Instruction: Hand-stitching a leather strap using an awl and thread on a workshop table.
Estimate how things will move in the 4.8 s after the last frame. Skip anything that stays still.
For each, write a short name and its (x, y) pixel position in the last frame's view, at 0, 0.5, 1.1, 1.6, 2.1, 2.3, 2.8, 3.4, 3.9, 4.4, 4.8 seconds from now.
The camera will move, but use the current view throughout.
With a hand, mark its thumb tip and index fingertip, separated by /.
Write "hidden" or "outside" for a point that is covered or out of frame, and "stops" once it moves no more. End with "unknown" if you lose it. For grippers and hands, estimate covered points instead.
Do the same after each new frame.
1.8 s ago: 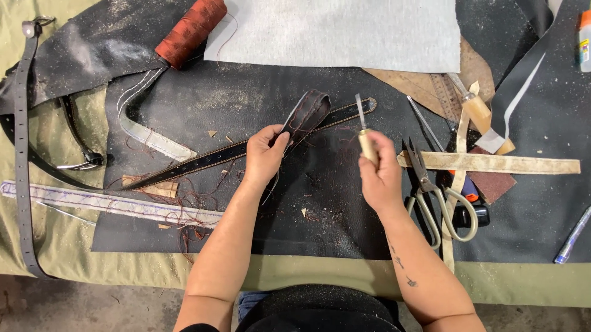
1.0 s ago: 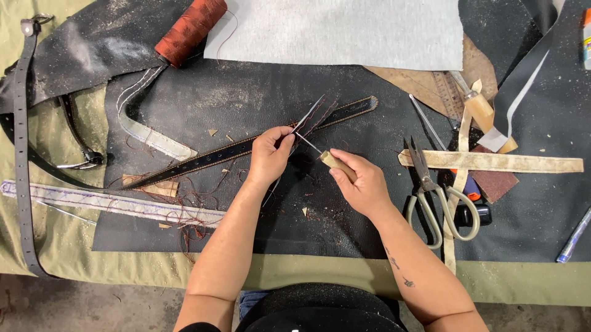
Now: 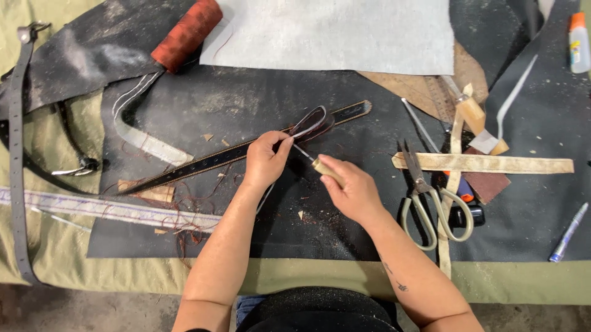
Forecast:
wooden-handled stitching awl: (319, 166) (316, 172) (317, 177) (315, 176) (316, 176) (314, 173) (318, 176) (319, 178) (322, 172) stops
left hand: (288, 139)/(291, 137) (290, 146)/(294, 146) (290, 146)/(295, 148) (291, 148)/(296, 150) (291, 147)/(298, 148) (292, 147)/(295, 146) (293, 147)/(297, 146) (299, 152)/(302, 151) (309, 156)/(313, 156) (304, 153)/(305, 145) (313, 160)/(317, 157)
right hand: (325, 175)/(320, 156) (322, 183)/(312, 162) (321, 182)/(313, 163) (317, 184)/(310, 165) (318, 185)/(312, 165) (314, 187)/(307, 170) (323, 184)/(314, 163) (320, 185)/(318, 164) (322, 181)/(320, 158) (325, 175)/(324, 156) (323, 175)/(325, 157)

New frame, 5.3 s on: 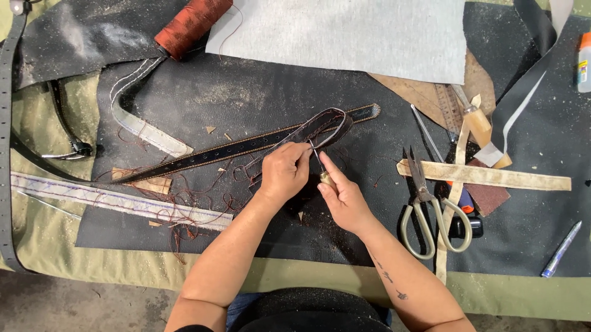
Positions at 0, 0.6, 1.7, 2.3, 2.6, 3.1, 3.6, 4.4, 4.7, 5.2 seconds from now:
wooden-handled stitching awl: (326, 178) (325, 181) (330, 191) (329, 188) (329, 184) (329, 183) (333, 188) (336, 191) stops
left hand: (307, 150)/(311, 149) (296, 141)/(304, 130) (308, 161)/(322, 143) (310, 155)/(315, 154) (309, 151)/(313, 154) (308, 151)/(312, 152) (309, 153)/(315, 152) (320, 159)/(321, 150) stops
right hand: (324, 186)/(325, 155) (323, 189)/(319, 164) (323, 191)/(317, 169) (323, 187)/(319, 166) (323, 187)/(321, 164) (321, 189)/(322, 165) (327, 183)/(326, 162) stops

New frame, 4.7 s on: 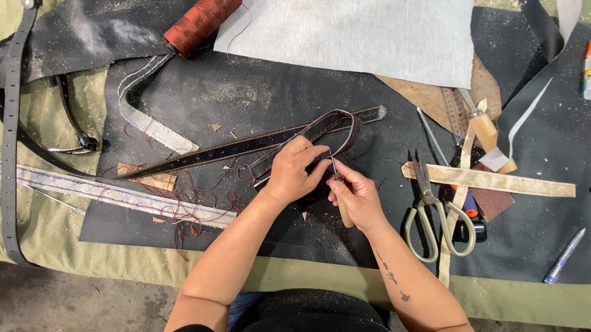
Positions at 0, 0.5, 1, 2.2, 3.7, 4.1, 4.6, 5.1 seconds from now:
dark stitched leather strap: (349, 117) (344, 118) (344, 118) (345, 120) (344, 121) (343, 119) (343, 123) (318, 114)
left hand: (327, 159)/(327, 149) (328, 156)/(326, 148) (321, 154)/(321, 144) (324, 158)/(324, 150) (324, 154)/(324, 153) (322, 153)/(324, 154) (319, 154)/(321, 155) (285, 129)/(286, 135)
right hand: (332, 184)/(335, 161) (334, 187)/(335, 162) (335, 185)/(334, 161) (331, 188)/(333, 164) (328, 187)/(334, 163) (327, 186)/(333, 163) (329, 187)/(331, 166) (326, 194)/(323, 174)

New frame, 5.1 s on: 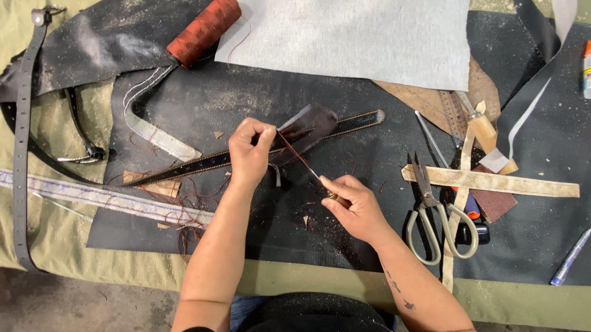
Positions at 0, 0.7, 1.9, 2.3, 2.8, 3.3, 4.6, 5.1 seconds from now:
dark stitched leather strap: (316, 119) (325, 119) (341, 121) (340, 121) (342, 123) (340, 121) stops
wooden-handled stitching awl: (333, 195) (381, 177) (391, 154) stops
dark red stitching thread: (295, 153) (346, 153) (328, 170) (329, 175) (339, 177) (335, 172) stops
left hand: (284, 135)/(286, 140) (296, 138)/(299, 137) (317, 157)/(321, 142) (315, 158)/(321, 146) (336, 178)/(329, 143) (326, 169)/(324, 141) (330, 172)/(326, 142) (329, 170)/(322, 144)
right hand: (326, 198)/(323, 178) (370, 167)/(376, 148) (335, 184)/(349, 156) (335, 182)/(343, 164) (336, 181)/(345, 165) (343, 178)/(350, 175) (344, 180)/(338, 173) (342, 179)/(338, 168)

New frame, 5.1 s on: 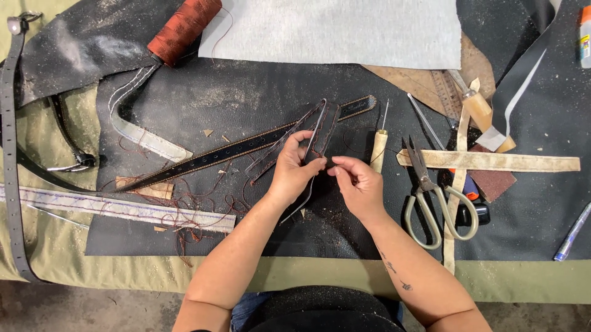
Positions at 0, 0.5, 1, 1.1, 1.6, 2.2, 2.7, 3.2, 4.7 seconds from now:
dark stitched leather strap: (327, 108) (329, 108) (331, 111) (331, 111) (308, 104) (292, 99) (315, 104) (313, 102) (318, 99)
dark red stitching thread: (329, 163) (330, 164) (333, 166) (333, 165) (331, 154) (363, 148) (378, 150) (340, 160) (328, 147)
left hand: (323, 162)/(314, 135) (328, 162)/(318, 139) (331, 170)/(328, 139) (331, 168)/(328, 138) (301, 144)/(285, 113) (297, 140)/(288, 126) (325, 155)/(330, 158) (309, 147)/(316, 151) (289, 138)/(300, 149)
right hand: (337, 170)/(331, 159) (337, 167)/(330, 166) (335, 170)/(332, 166) (335, 170)/(332, 167) (371, 169)/(371, 176) (442, 143)/(453, 136) (321, 183)/(329, 152) (331, 173)/(329, 173) (366, 159)/(353, 144)

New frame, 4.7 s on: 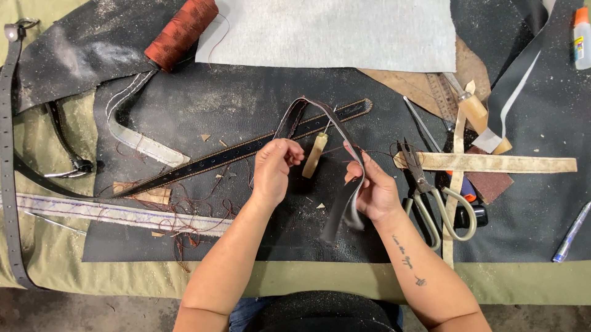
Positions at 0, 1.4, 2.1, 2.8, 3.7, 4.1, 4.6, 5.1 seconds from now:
dark red stitching thread: (325, 151) (321, 149) (328, 166) (328, 171) (329, 178) (327, 169) hidden hidden
left hand: (286, 142)/(297, 153) (295, 146)/(300, 149) (312, 160)/(316, 149) (321, 168)/(324, 171) (310, 161)/(312, 166) (313, 165)/(317, 169) (322, 165)/(327, 167) (322, 166)/(326, 170)
right hand: (363, 163)/(350, 147) (353, 159)/(353, 158) (334, 174)/(329, 170) (332, 174)/(328, 182) (336, 182)/(333, 195) (333, 176)/(334, 168) (332, 178)/(329, 173) (335, 176)/(332, 175)

